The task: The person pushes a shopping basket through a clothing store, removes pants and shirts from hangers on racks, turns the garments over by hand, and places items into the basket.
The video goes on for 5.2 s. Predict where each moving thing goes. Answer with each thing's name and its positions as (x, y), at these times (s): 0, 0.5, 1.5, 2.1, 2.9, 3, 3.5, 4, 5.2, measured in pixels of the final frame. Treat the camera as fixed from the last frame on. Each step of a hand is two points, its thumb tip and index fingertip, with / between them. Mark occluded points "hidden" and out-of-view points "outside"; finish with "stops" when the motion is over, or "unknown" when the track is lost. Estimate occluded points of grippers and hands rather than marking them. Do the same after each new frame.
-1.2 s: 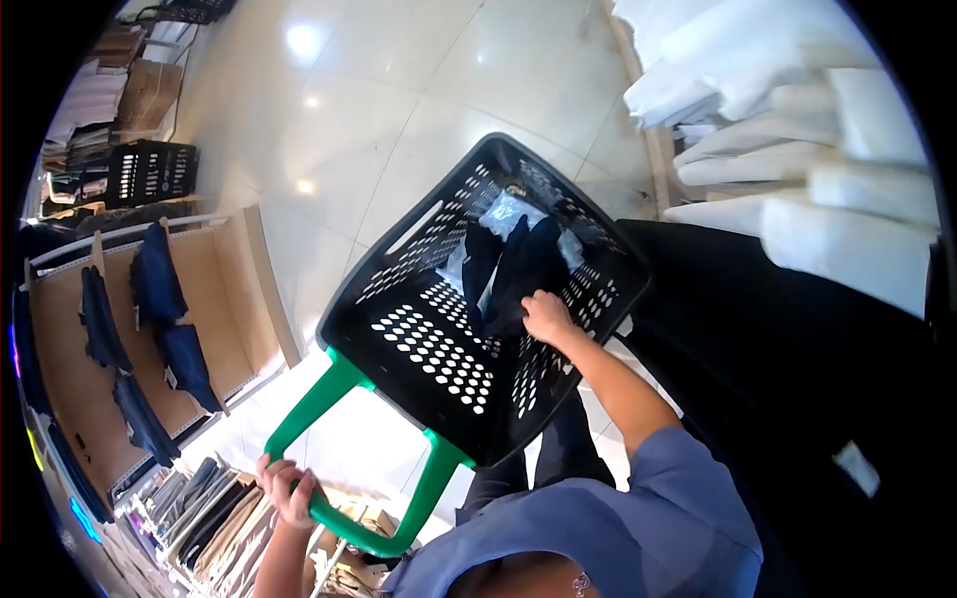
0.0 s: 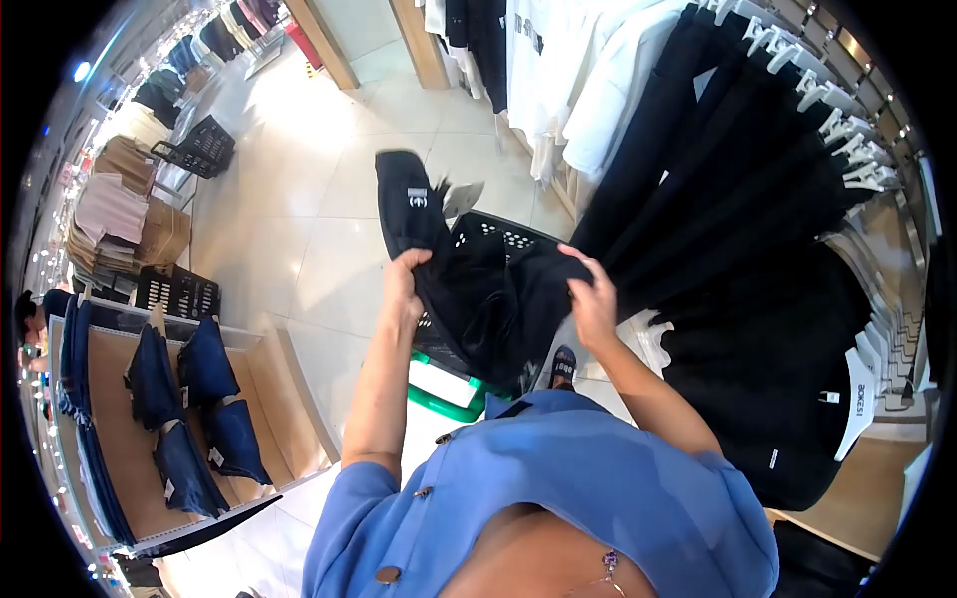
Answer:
black drawstring pants: (478, 292) (465, 270) (577, 350) (708, 327) (879, 314) (890, 313) (796, 357) (803, 393) (782, 399)
left hand: (428, 253)/(437, 244) (369, 273)/(400, 235) (449, 315)/(435, 276) (449, 231)/(488, 167) unknown
right hand: (569, 279)/(564, 254) (506, 260)/(510, 196) (669, 346)/(668, 303) (805, 296)/(814, 285) unknown

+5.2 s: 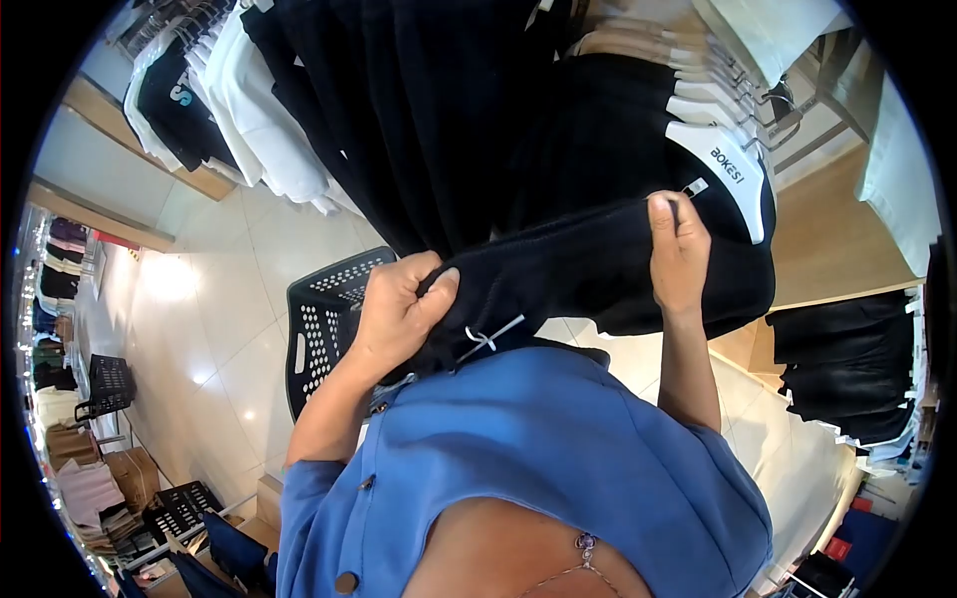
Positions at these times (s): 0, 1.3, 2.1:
black drawstring pants: (546, 277) (481, 344) (435, 368)
left hand: (454, 278)/(434, 294) (379, 390)/(389, 385) (385, 438)/(394, 416)
right hand: (654, 200)/(651, 197) (518, 274)/(544, 265) outside

